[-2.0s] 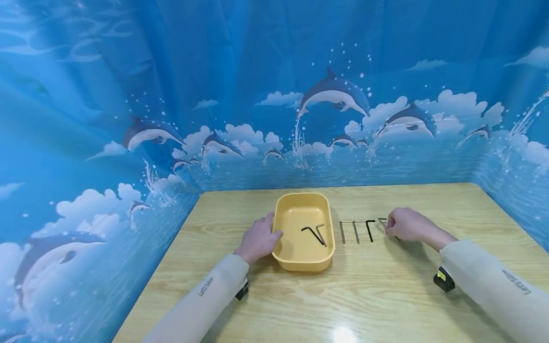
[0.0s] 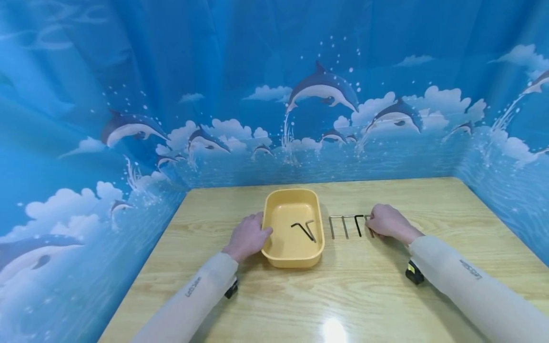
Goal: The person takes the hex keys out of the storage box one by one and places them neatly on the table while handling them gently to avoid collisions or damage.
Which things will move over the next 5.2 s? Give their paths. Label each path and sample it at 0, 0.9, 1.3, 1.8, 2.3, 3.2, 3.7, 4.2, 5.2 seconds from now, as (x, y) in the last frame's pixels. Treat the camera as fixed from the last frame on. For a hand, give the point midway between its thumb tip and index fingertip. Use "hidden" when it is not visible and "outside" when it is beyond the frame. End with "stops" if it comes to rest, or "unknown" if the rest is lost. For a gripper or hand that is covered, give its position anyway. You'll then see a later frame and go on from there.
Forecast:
black hex key: (302, 229) (302, 229) (302, 229) (302, 229) (302, 229) (293, 228) (295, 228) (296, 225) (312, 221)
right hand: (372, 228) (372, 223) (355, 212) (313, 208) (292, 214) (296, 224) (293, 227) (289, 220) (302, 216)

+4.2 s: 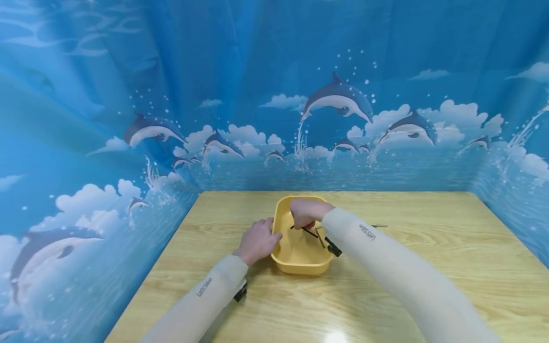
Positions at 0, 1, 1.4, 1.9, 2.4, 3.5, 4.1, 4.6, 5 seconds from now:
black hex key: (306, 231) (323, 227) (348, 232) (370, 235) (389, 238) (408, 247) (403, 243) (396, 238) (395, 235)
right hand: (300, 226) (313, 222) (341, 230) (368, 233) (382, 233) (399, 242) (407, 247) (399, 242) (398, 238)

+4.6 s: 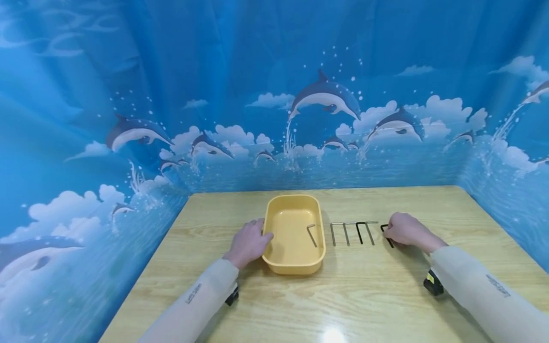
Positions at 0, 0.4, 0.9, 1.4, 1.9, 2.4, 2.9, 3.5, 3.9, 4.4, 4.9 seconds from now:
right hand: (389, 238) (388, 234) (388, 233) (387, 233) (378, 228) (343, 218) (308, 213) (297, 221) (301, 225) stops

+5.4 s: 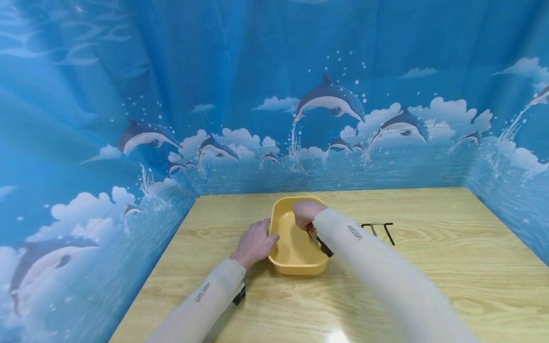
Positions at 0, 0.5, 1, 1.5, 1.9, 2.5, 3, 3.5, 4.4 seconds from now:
silver hex key: (310, 234) (311, 232) (329, 227) (365, 227) (388, 232) (405, 239) (405, 239) (400, 232) (399, 231)
right hand: (306, 226) (309, 222) (322, 216) (358, 217) (381, 221) (398, 228) (398, 229) (404, 235) (404, 235)

